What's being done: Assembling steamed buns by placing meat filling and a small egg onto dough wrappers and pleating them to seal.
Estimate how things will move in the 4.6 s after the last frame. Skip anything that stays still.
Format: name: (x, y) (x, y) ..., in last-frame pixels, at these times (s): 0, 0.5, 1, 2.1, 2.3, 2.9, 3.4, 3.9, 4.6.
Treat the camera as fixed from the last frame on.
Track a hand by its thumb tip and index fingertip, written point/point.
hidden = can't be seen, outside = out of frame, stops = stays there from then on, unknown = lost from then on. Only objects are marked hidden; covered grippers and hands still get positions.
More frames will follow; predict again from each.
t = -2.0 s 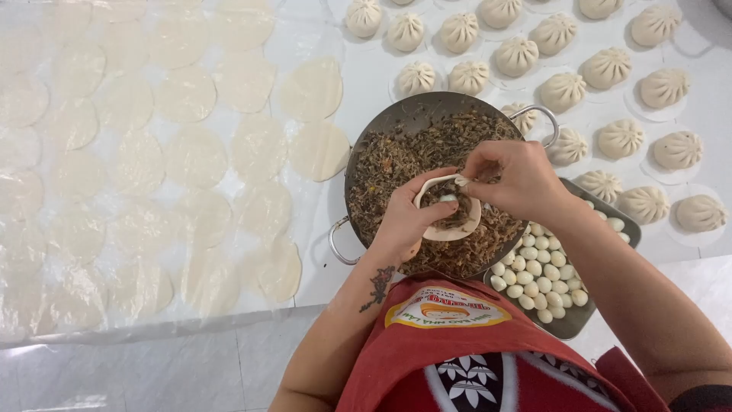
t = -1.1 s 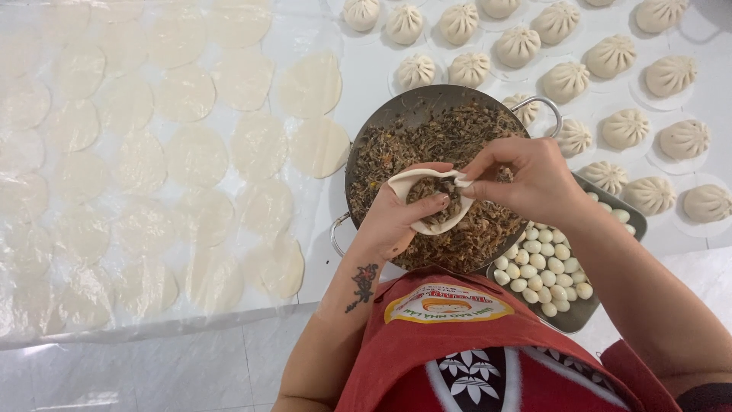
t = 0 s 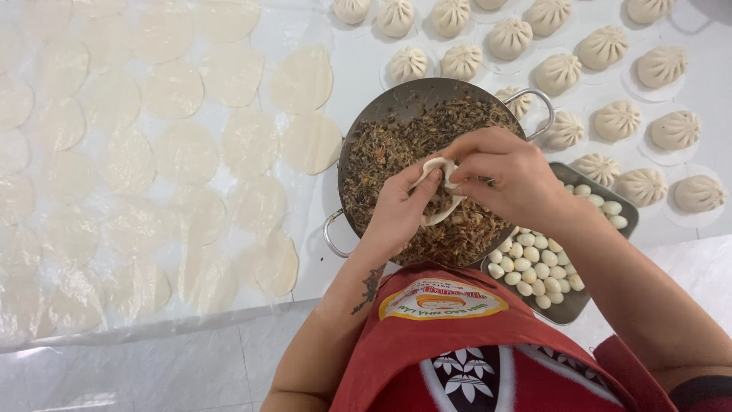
pleated filled bun: (439, 191) (430, 173) (434, 172) (442, 175) (444, 174) (446, 173) (448, 174) (455, 166) (458, 189)
left hand: (433, 172)/(447, 152) (437, 171)/(426, 137) (433, 172)/(445, 139) (436, 171)/(441, 143) (435, 167)/(444, 136) (442, 170)/(447, 145) (440, 175)/(463, 148) (448, 168)/(454, 131) (429, 144)/(477, 158)
right hand: (450, 182)/(452, 178) (456, 167)/(460, 161) (455, 171)/(455, 173) (461, 175)/(461, 153) (464, 175)/(460, 168) (460, 169)/(458, 162) (464, 174)/(456, 181) (476, 179)/(466, 178) (482, 193)/(480, 184)

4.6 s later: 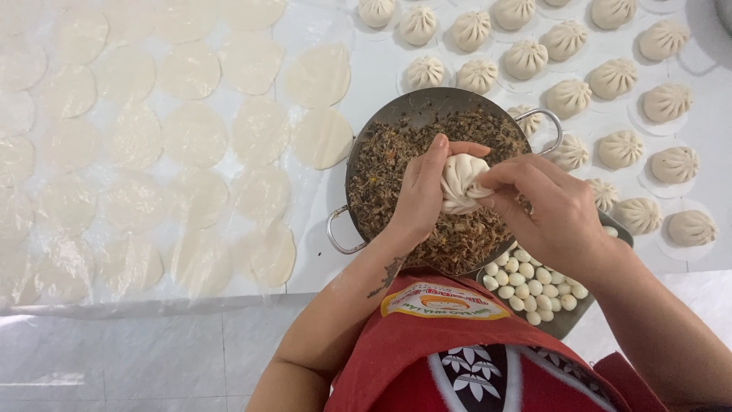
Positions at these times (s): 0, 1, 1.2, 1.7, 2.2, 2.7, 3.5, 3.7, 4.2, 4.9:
pleated filled bun: (464, 184) (475, 212) (467, 217) (469, 225) (473, 224) (471, 209) (469, 208) (475, 196) (460, 204) (402, 204)
left hand: (441, 137)/(486, 157) (470, 153)/(506, 182) (470, 157)/(490, 202) (470, 162)/(498, 202) (479, 169)/(501, 198) (465, 160)/(495, 181) (458, 150)/(491, 183) (454, 152)/(495, 161) (458, 171)/(484, 176) (405, 171)/(423, 172)
right hand: (488, 191)/(487, 181) (488, 212)/(493, 207) (483, 226)/(465, 185) (481, 231)/(479, 217) (480, 228)/(475, 217) (487, 216)/(479, 195) (482, 223)/(480, 203) (493, 197)/(497, 197) (468, 206)/(476, 208) (720, 243)/(722, 233)

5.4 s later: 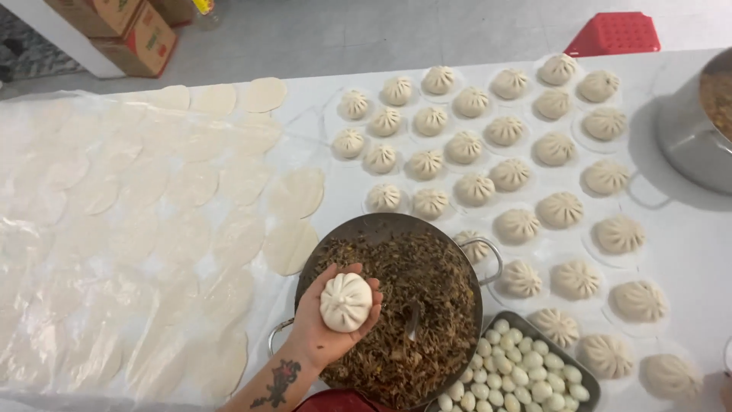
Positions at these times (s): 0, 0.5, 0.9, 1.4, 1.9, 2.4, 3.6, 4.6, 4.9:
pleated filled bun: (345, 302) (315, 289) (269, 264) (282, 223) (340, 182) (344, 188) stops
round dough wrapper: (296, 193) (296, 193) (296, 193) (296, 193) (296, 193) (294, 194) (267, 311) (275, 306) (275, 295)
round white paper liner: (539, 299) (423, 225) (341, 174) (302, 178) (302, 178) hidden hidden hidden hidden
clear plastic sheet: (137, 246) (137, 246) (137, 246) (137, 246) (34, 165) (20, 180) (126, 244) stops
metal spoon: (413, 323) (413, 323) (413, 323) (413, 323) (413, 323) (413, 323) hidden (463, 271) (435, 284)
left hand: (333, 270)/(359, 269) (294, 262)/(320, 252) (242, 238)/(267, 232) (265, 192)/(294, 194) (285, 218)/(292, 211) (238, 207)/(217, 195) (235, 267)/(243, 279) (242, 281)/(280, 256) (247, 270)/(283, 248)

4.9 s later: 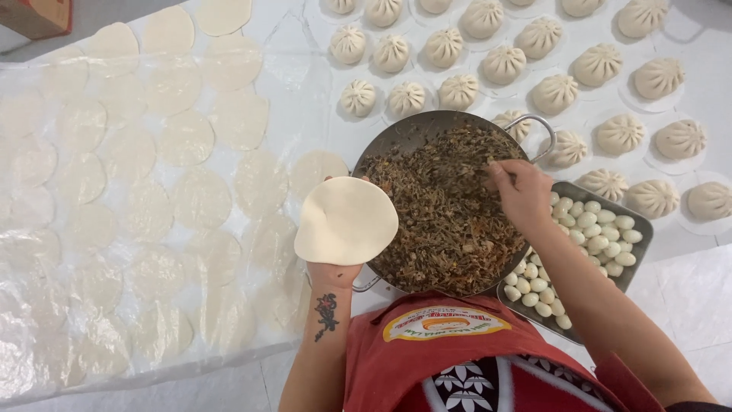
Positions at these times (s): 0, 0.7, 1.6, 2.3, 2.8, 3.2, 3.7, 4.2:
round dough wrapper: (347, 221) (357, 181) (420, 177) (356, 191) (376, 175) (417, 181) (396, 182) (354, 194)
metal spoon: (494, 171) (536, 138) (466, 176) (484, 168) (542, 132) (483, 157) (506, 161) (465, 158)
left hand: (313, 202)/(338, 171) (323, 157)/(348, 132) (359, 166)/(383, 141) (317, 176)/(344, 153) (333, 164)/(363, 141) (357, 175)/(388, 149) (341, 176)/(374, 148) (306, 180)/(339, 149)
right hand: (500, 162)/(491, 170) (544, 122)/(532, 128) (486, 210)/(475, 206) (490, 150)/(485, 157) (553, 118)/(543, 131) (518, 198)/(505, 199) (543, 169)/(521, 168) (474, 139)/(468, 145)

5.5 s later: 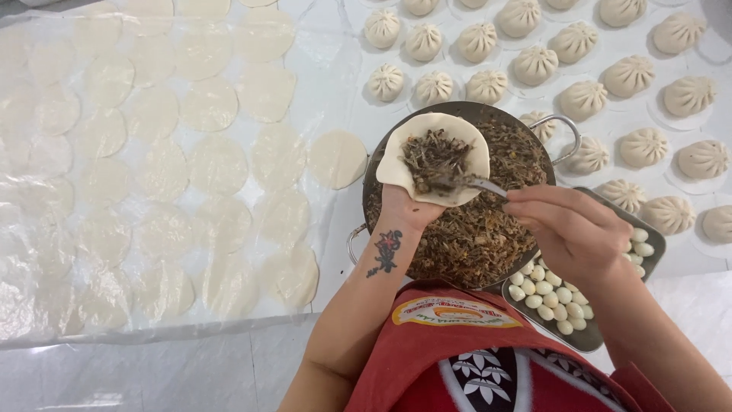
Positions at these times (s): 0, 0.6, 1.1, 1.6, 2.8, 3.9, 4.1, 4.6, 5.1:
round dough wrapper: (433, 159) (429, 173) (413, 172) (460, 186) (472, 220) (467, 218) (457, 205) (461, 215) (460, 210)
metal spoon: (486, 185) (546, 163) hidden hidden hidden hidden hidden hidden hidden
small peeled quail egg: hidden hidden hidden (602, 212) (470, 228) (466, 220) (460, 211) (459, 216) (456, 210)
left hand: (388, 146)/(422, 129) (393, 152)/(430, 143) (410, 148)/(451, 152) (433, 154)/(475, 156) (439, 181)/(482, 189) (433, 176)/(470, 181) (443, 182)/(442, 185) (451, 191)/(460, 191) (450, 181)/(463, 169)
right hand: (523, 215)/(516, 208) (569, 163)/(557, 176) (576, 230)/(581, 210) (589, 216)/(604, 213) (502, 202)/(506, 192) (496, 190)/(495, 181) (495, 191)/(496, 181) (487, 189)/(485, 180) (474, 193)/(476, 185)

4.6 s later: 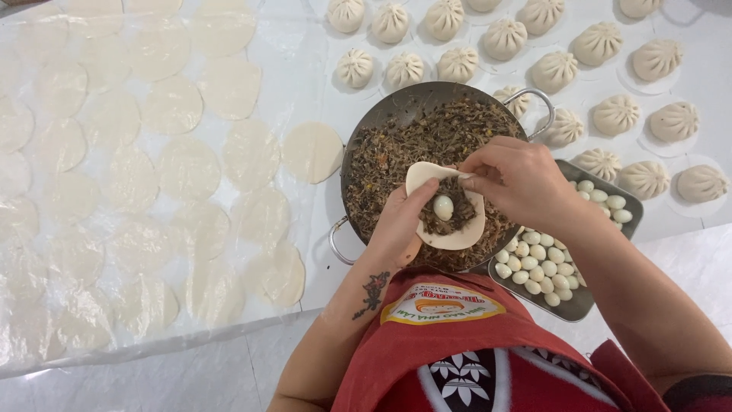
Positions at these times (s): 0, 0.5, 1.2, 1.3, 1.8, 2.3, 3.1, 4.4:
round dough wrapper: (445, 206) (443, 202) (433, 175) (434, 173) (436, 174) (440, 168) (443, 173) (452, 177)
small peeled quail egg: (443, 207) (439, 201) (431, 165) (434, 166) (436, 167) hidden hidden hidden
left hand: (432, 183)/(442, 181) (431, 172)/(443, 158) (430, 165)/(420, 131) (434, 165)/(425, 131) (441, 165)/(435, 126) (437, 159)/(447, 128) (436, 162)/(451, 134) (439, 168)/(449, 139)
right hand: (468, 178)/(465, 169) (455, 184)/(457, 176) (466, 155)/(474, 144) (466, 159)/(470, 152) (468, 151)/(464, 146) (460, 162)/(461, 164) (456, 168)/(458, 171) (456, 176)/(448, 178)

